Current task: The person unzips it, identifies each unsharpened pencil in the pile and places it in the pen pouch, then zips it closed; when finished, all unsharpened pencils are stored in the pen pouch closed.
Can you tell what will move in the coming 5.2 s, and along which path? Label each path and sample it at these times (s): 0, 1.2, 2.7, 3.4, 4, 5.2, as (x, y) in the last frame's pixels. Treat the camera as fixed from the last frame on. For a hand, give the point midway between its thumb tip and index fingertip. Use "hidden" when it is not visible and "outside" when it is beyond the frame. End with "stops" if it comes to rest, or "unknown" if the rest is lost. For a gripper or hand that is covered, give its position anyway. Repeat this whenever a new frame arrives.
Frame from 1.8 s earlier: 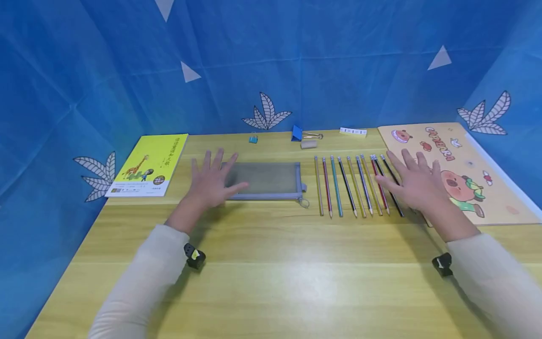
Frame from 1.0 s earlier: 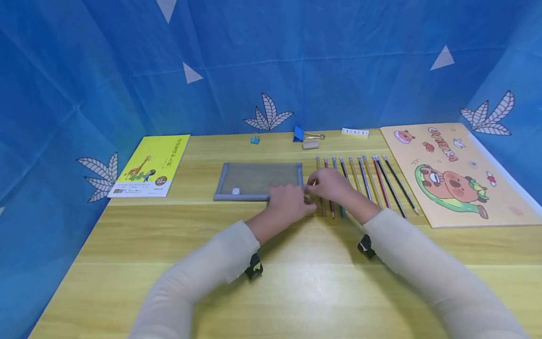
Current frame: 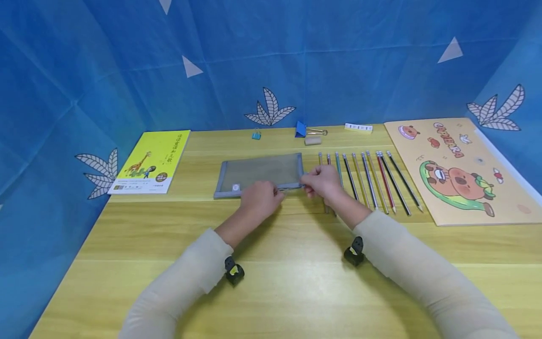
gray mesh zipper pen pouch: (259, 175) (268, 176) (249, 185) (247, 181) (250, 181) (252, 182)
black unsharpened pencil: (395, 184) (395, 184) (395, 184) (395, 184) (397, 184) (333, 150)
left hand: (278, 198) (215, 202) (242, 185) (242, 180) (245, 181) (249, 179)
right hand: (305, 180) (314, 177) (368, 153) (401, 171) (396, 186) (332, 152)

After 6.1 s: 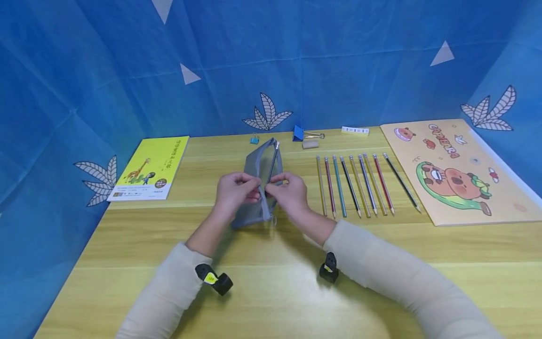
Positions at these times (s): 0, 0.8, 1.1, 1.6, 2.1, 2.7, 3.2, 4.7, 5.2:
yellow unsharpened pencil: (375, 185) (375, 185) (375, 185) (375, 185) (375, 185) (375, 185) (375, 188) (300, 158) (275, 166)
left hand: (261, 181) (257, 179) (246, 177) (239, 176) (240, 178) (243, 179) (245, 180) (251, 181) (254, 181)
right hand: (271, 184) (284, 177) (317, 170) (373, 159) (382, 171) (377, 177) (375, 185) (302, 158) (277, 165)

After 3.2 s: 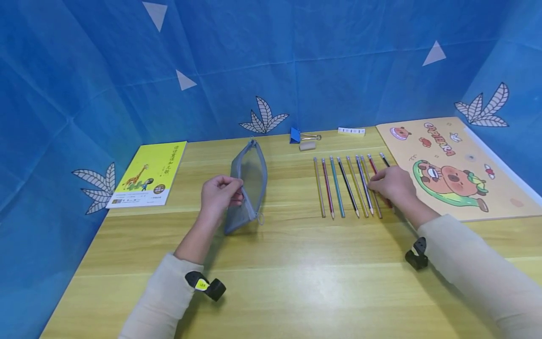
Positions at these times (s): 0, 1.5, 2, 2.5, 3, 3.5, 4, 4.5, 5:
yellow unsharpened pencil: (372, 187) (296, 160) (272, 168) (261, 184) hidden hidden hidden hidden hidden
right hand: (372, 184) (299, 159) (274, 168) (262, 185) (298, 167) (351, 163) (358, 173) (354, 182) (353, 177)

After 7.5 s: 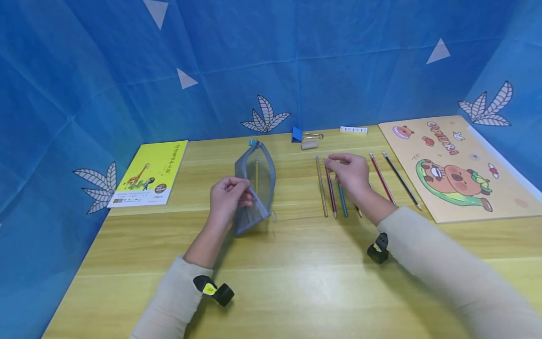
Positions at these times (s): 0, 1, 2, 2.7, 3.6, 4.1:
teal unsharpened pencil: (342, 196) (339, 188) (297, 159) (268, 181) (268, 176) (264, 176)
right hand: (327, 159) (338, 185) (299, 158) (272, 176) (267, 186) (263, 197)

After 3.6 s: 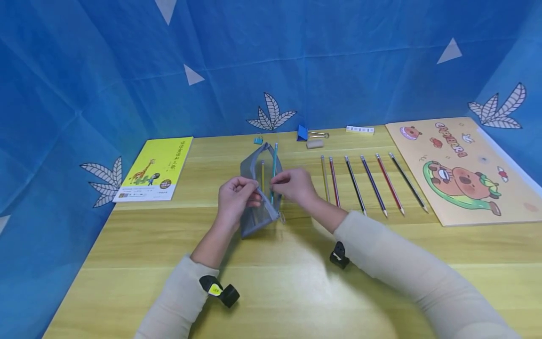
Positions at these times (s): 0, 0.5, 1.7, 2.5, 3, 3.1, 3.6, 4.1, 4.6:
teal unsharpened pencil: (274, 175) (270, 175) (245, 174) (244, 173) hidden hidden hidden (251, 175) (248, 177)
yellow unsharpened pencil: (326, 184) (326, 184) (326, 184) (323, 189) (290, 161) (285, 160) (270, 175) (254, 179) (252, 180)
left hand: (258, 184) (259, 185) (247, 185) (247, 185) (252, 187) (253, 187) (254, 185) (251, 184) (247, 182)
right hand: (272, 185) (267, 196) (325, 175) (322, 185) (291, 160) (286, 160) (271, 182) (277, 182) (276, 221)

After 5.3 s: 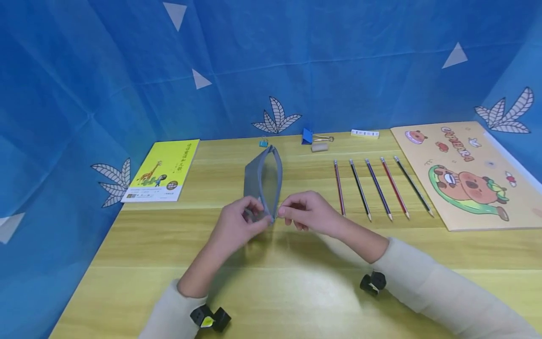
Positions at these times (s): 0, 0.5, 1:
gray mesh zipper pen pouch: (263, 184) (264, 186) (278, 201)
left hand: (268, 214) (268, 223) (265, 245)
right hand: (282, 214) (273, 209) (298, 172)

